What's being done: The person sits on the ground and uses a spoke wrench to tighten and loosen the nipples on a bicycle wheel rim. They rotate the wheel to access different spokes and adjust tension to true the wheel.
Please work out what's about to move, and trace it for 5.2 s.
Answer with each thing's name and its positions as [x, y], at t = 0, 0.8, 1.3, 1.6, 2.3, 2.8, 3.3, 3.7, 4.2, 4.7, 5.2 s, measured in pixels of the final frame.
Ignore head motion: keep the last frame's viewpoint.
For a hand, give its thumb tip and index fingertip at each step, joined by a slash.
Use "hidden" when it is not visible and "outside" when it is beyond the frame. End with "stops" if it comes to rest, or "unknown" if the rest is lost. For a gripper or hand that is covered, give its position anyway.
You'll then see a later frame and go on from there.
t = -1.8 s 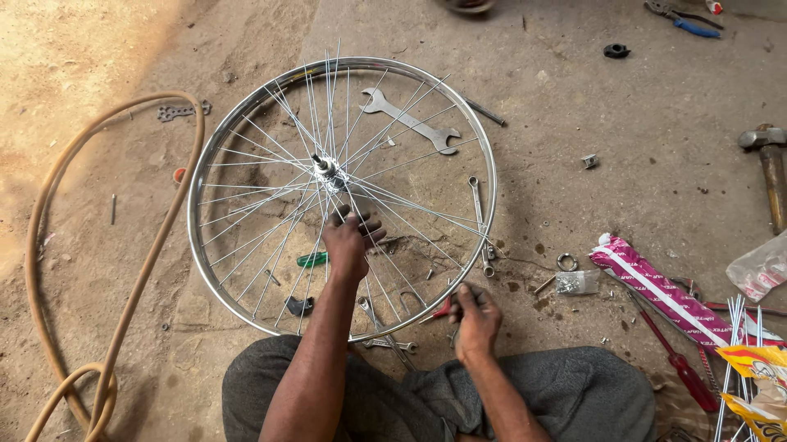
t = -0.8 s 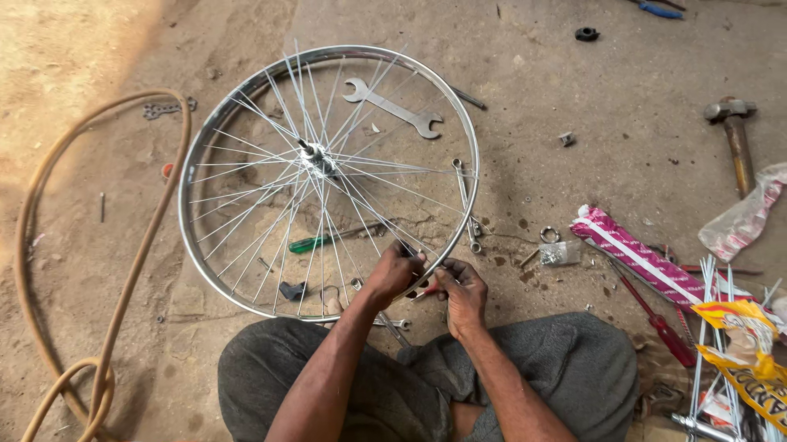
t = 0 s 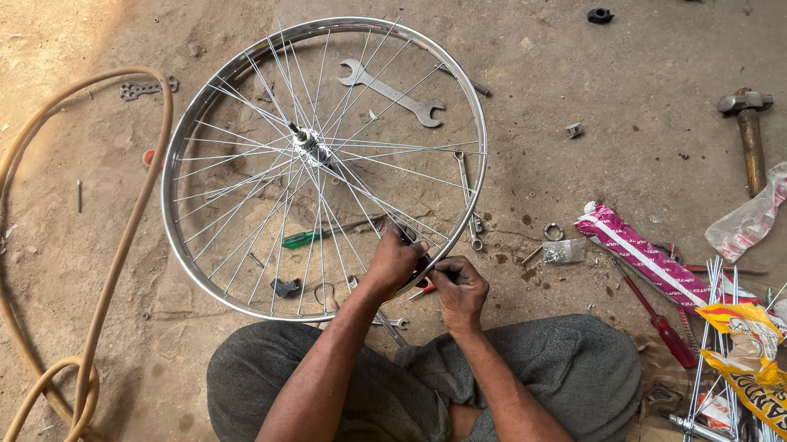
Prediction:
silver spoked bicycle wheel: [323, 167] [328, 177] [338, 170] [339, 165] [341, 171] [339, 163] [339, 170] [339, 170] [331, 179] [331, 184] [321, 178]
left hand: [424, 242]/[413, 239] [420, 268]/[416, 266] [443, 264]/[439, 274] [443, 264]/[435, 274] [442, 260]/[434, 273] [449, 264]/[439, 276] [448, 260]/[438, 271] [445, 255]/[435, 271] [439, 261]/[435, 274] [406, 269]/[406, 260] [431, 252]/[434, 252]
right hand: [432, 271]/[437, 269] [427, 284]/[432, 275] [445, 278]/[449, 269] [447, 274]/[451, 264] [447, 275]/[449, 271] [448, 274]/[449, 271] [447, 273]/[448, 269] [454, 271]/[453, 265] [483, 250]/[482, 248] [481, 261]/[482, 253] [464, 271]/[462, 262]

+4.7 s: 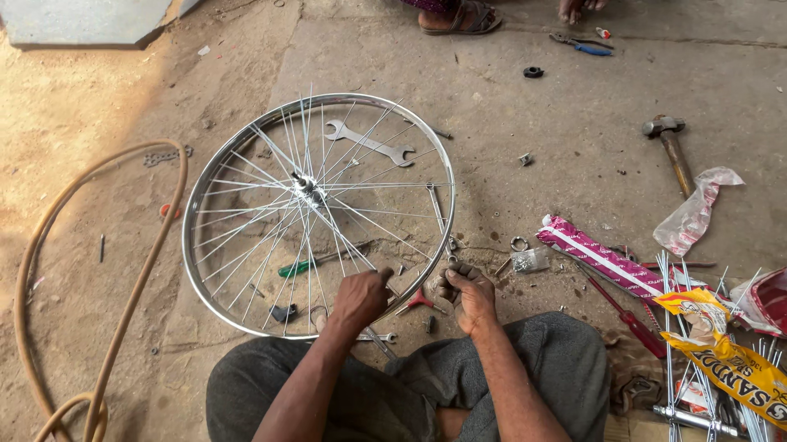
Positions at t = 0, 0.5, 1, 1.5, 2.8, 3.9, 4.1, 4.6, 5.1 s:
left hand: [386, 284]/[386, 276] [406, 267]/[410, 268] [413, 261]/[410, 272] [415, 261]/[411, 274] stops
right hand: [450, 272]/[452, 266] [436, 282]/[435, 275] [424, 280]/[425, 277] [419, 279]/[424, 273] [427, 281]/[431, 274] stops

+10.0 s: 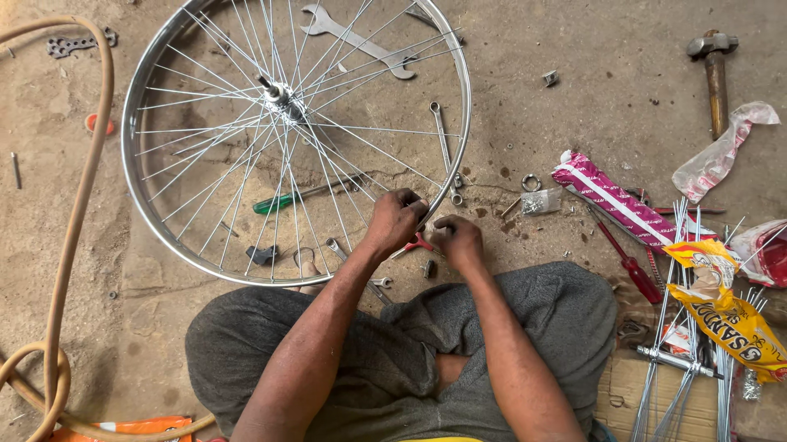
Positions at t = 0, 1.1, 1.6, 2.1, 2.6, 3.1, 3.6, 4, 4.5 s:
silver spoked bicycle wheel: [295, 123] [303, 121] [305, 122] [316, 119] [333, 122] [317, 120] [305, 115] [326, 114] [350, 105]
red Y-shaped spoke tool: [418, 242] [469, 231] [478, 222] [470, 215] [478, 216] [462, 222] [449, 220] [455, 222] [474, 205]
left hand: [420, 204]/[421, 213] [412, 190]/[416, 201] [413, 189]/[416, 204] [415, 192]/[416, 202] [413, 190]/[415, 199] [413, 194]/[410, 203] [404, 196]/[405, 205] [410, 195]/[408, 210] [389, 185]/[398, 176]
right hand: [428, 235]/[435, 224] [462, 219]/[462, 223] [468, 211]/[470, 221] [456, 211]/[457, 220] [458, 212]/[455, 222] [446, 218]/[433, 219] [431, 217]/[423, 217] [422, 217]/[422, 221] [437, 207]/[430, 206]

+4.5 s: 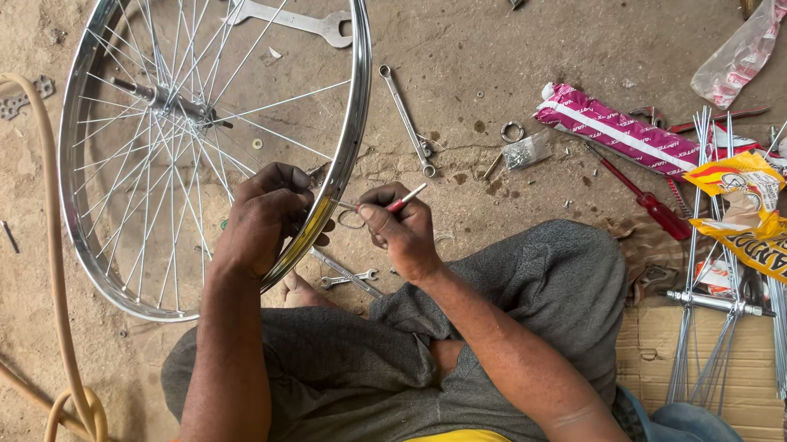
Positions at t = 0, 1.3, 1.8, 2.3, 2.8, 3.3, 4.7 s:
silver spoked bicycle wheel: [213, 123] [199, 146] [185, 152] [193, 143] [197, 145] [194, 153] [199, 155]
red Y-shaped spoke tool: [387, 210] [373, 226] [380, 216] [381, 228] [394, 229] [429, 207] [407, 216]
left hand: [298, 201]/[307, 187] [326, 208]/[338, 217] [344, 195]/[355, 203] [352, 199]/[361, 209] [353, 204]/[360, 213] [349, 196]/[358, 213] [354, 202]/[357, 221]
right hand: [367, 210]/[362, 208] [354, 211]/[357, 219] [373, 200]/[372, 210] [377, 214]/[383, 217] [387, 218]/[393, 220] [431, 190]/[428, 202] [388, 228]/[384, 220]

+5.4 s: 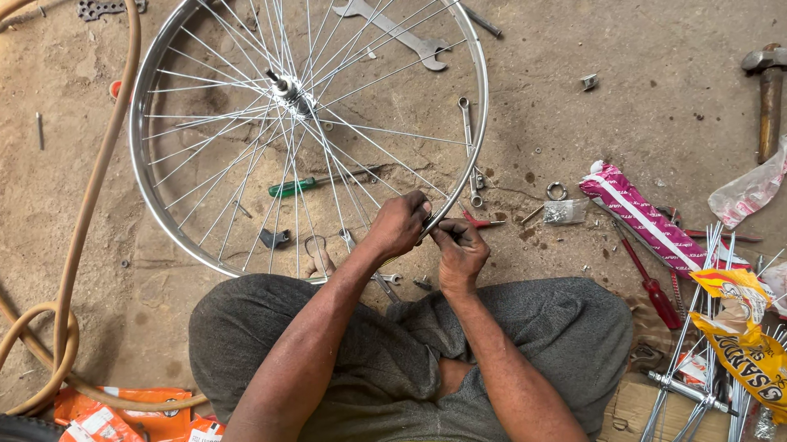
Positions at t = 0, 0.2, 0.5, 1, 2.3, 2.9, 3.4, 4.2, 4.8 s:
silver spoked bicycle wheel: [307, 117] [328, 122] [331, 100] [336, 102] [347, 104] stops
left hand: [428, 201]/[421, 217] [440, 226]/[434, 239] [452, 226]/[441, 237] [446, 218]/[436, 231] [448, 227]/[442, 235] [446, 223]/[436, 237] [446, 224]/[437, 235] [443, 226]/[435, 238] [375, 147]/[359, 142]
right hand: [433, 228]/[439, 225] [446, 244]/[452, 241] [457, 244]/[462, 246] [442, 244]/[453, 247] [450, 240]/[455, 232] [449, 241]/[456, 233] [448, 242]/[453, 235] [455, 243]/[453, 240] [471, 199]/[476, 201]

